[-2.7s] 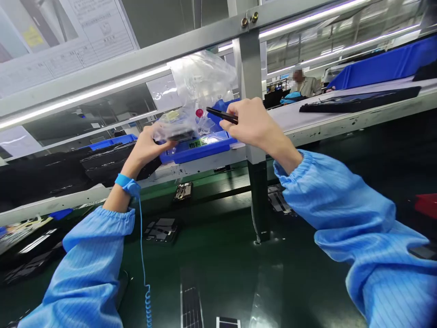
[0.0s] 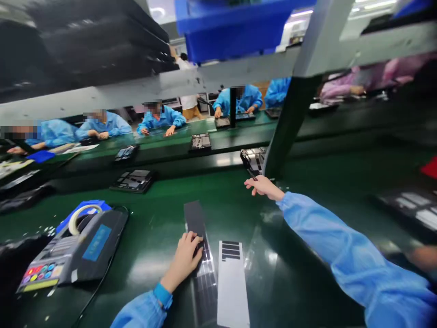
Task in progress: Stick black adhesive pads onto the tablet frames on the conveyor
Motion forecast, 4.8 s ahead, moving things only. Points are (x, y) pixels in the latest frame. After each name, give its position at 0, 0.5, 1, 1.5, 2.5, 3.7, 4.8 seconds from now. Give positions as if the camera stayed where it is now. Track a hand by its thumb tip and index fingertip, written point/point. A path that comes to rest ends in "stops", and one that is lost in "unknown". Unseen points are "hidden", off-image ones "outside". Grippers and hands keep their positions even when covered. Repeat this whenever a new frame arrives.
black tweezers: (253, 177) (251, 173) (250, 171) (235, 198) (229, 257) (250, 232) (251, 235)
black tablet frame: (255, 160) (249, 165) (249, 163) (225, 190) (249, 251) stops
left hand: (199, 246)/(203, 241) (207, 246)/(213, 237) (217, 262)/(226, 255) (218, 255)/(219, 254) (221, 254)/(223, 249) (226, 245)/(226, 244) (215, 241)/(218, 239)
right hand: (244, 179)/(247, 184) (250, 172)/(250, 173) (250, 166)/(249, 165) (228, 197)/(223, 194) (219, 266)/(222, 262) (240, 230)/(247, 237) (236, 237)/(239, 234)

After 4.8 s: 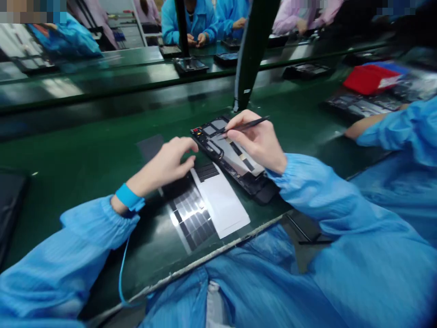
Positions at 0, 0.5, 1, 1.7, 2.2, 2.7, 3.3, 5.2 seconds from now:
black tweezers: (244, 126) (177, 178) (182, 186) (222, 127) (214, 128) (214, 126) (215, 122) (244, 108)
right hand: (226, 135)/(226, 137) (167, 189)/(171, 192) (170, 194)/(175, 195) (213, 125)/(221, 133) (206, 131)/(215, 138) (203, 130)/(215, 138) (207, 127)/(214, 134) (235, 109)/(240, 120)

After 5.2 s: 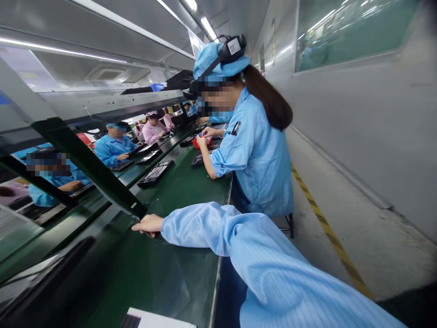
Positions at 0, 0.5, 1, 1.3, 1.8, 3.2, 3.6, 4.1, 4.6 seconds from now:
black tweezers: (139, 223) (139, 224) (135, 234) (132, 240) (130, 242) (126, 249) stops
right hand: (131, 231)/(142, 233) (130, 235)/(142, 236) (132, 241)/(137, 239) (130, 247)/(137, 243) (130, 250)/(137, 245) (127, 255)/(135, 249) stops

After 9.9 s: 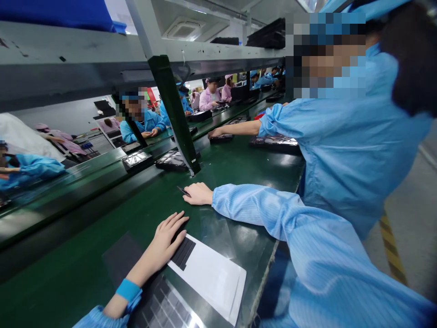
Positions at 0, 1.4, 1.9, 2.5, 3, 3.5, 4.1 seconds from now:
black tweezers: (184, 191) (170, 179) (161, 184) (272, 238) (188, 247) (176, 253) (175, 255)
black tablet frame: (175, 161) (158, 172) (152, 178) (206, 224) stops
left hand: (184, 231)/(189, 219) (188, 283)/(190, 250) (188, 279)/(190, 250) (186, 275)/(184, 254) (177, 269)/(184, 257) (176, 272)/(177, 272) (178, 273)/(182, 265)
right hand: (184, 196)/(188, 195) (164, 170)/(166, 171) (152, 178)/(151, 182) (250, 234)/(263, 248) (168, 251)/(192, 260) (168, 276)/(169, 274) (167, 277)/(174, 273)

